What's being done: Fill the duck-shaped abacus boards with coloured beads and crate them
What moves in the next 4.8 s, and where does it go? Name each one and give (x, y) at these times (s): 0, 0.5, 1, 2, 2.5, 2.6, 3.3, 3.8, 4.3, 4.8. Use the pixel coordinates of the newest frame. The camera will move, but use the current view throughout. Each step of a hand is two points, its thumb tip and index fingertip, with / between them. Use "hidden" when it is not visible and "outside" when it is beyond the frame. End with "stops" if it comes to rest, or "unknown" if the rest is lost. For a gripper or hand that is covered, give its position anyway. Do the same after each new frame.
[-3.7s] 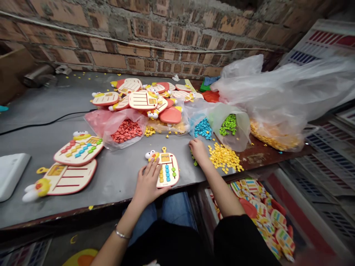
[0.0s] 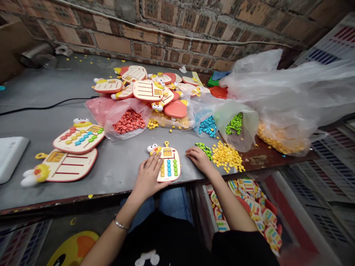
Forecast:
duck-shaped abacus board: (175, 109) (175, 109) (175, 109) (175, 109) (175, 109) (175, 109) (174, 108) (189, 121) (165, 162) (165, 163)
left hand: (169, 181)/(164, 160) (170, 181)/(164, 160) (170, 181)/(164, 160) (169, 187)/(166, 160) (168, 185)/(167, 163) (166, 182)/(167, 163) (162, 178)/(165, 167) (159, 174)/(160, 161) (164, 176)/(159, 161) (164, 176)/(158, 162)
right hand: (188, 155)/(185, 157) (178, 151)/(176, 154) (173, 150)/(173, 152) (172, 152)/(174, 152) unknown

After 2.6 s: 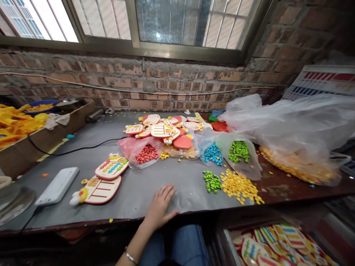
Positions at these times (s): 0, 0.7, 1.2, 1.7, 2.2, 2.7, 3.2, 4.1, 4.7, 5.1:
duck-shaped abacus board: (182, 142) (181, 141) (193, 150) (176, 190) stops
left hand: (177, 210)/(177, 189) (173, 205)/(176, 193) (170, 201)/(171, 187) (175, 203)/(170, 187) (175, 203)/(170, 189) (174, 202)/(166, 179) (176, 204)/(166, 177) stops

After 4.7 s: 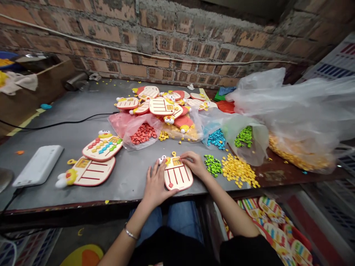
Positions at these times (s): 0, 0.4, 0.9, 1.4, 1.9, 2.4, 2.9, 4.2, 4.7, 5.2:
right hand: (182, 158)/(181, 160) (184, 162)/(182, 164) (168, 170)/(168, 169) (162, 160)/(162, 159) (152, 137)/(149, 138) (185, 160)/(184, 162) (186, 166)/(184, 168) (182, 145)/(179, 146) (188, 160)/(185, 161) (186, 166)/(185, 168)

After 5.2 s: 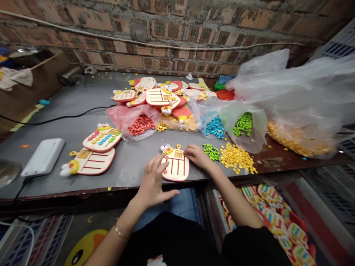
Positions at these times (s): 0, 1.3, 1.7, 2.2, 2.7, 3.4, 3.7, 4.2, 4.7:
left hand: (175, 184)/(169, 159) (172, 181)/(166, 165) (172, 180)/(167, 166) (174, 180)/(167, 166) (173, 179)/(167, 160) (172, 179)/(167, 154) (173, 179)/(169, 157) (172, 178)/(167, 160) (171, 178)/(168, 162)
right hand: (184, 154)/(183, 156) (154, 127)/(152, 129) (182, 148)/(182, 149) (183, 156)/(182, 159) (166, 161)/(163, 162) (181, 137)/(179, 137) (182, 150)/(181, 153) (181, 156)/(178, 149) (179, 156)/(173, 152)

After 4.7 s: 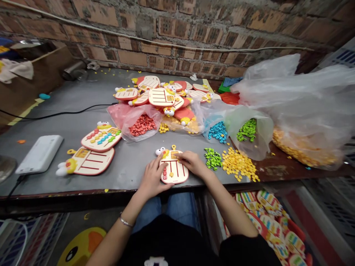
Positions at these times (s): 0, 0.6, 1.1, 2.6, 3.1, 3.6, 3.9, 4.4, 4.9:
right hand: (180, 161)/(174, 155) (174, 159)/(170, 153) (173, 131)/(168, 130) (178, 127)/(175, 127) (182, 135)/(179, 136) (181, 154)/(180, 156) (183, 153)/(182, 155) (182, 158)/(180, 160) (182, 162)/(181, 163)

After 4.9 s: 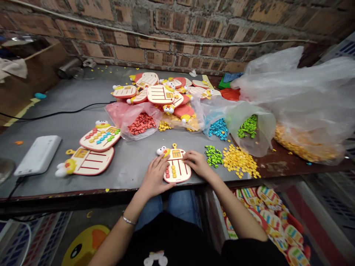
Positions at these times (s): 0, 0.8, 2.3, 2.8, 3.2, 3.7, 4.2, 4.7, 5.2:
blue bead: hidden hidden hidden (207, 141) (192, 150) (188, 155) (184, 175) stops
left hand: (174, 183)/(171, 166) (173, 183)/(172, 160) (179, 183)/(176, 162) (181, 182)/(179, 163) stops
right hand: (183, 159)/(181, 161) (176, 163)/(173, 160) (210, 140)/(207, 136) (209, 143)/(207, 141) (197, 148)/(193, 145) (188, 159)/(186, 159) (191, 155)/(187, 152) (188, 155)/(185, 156) (186, 160)/(182, 163)

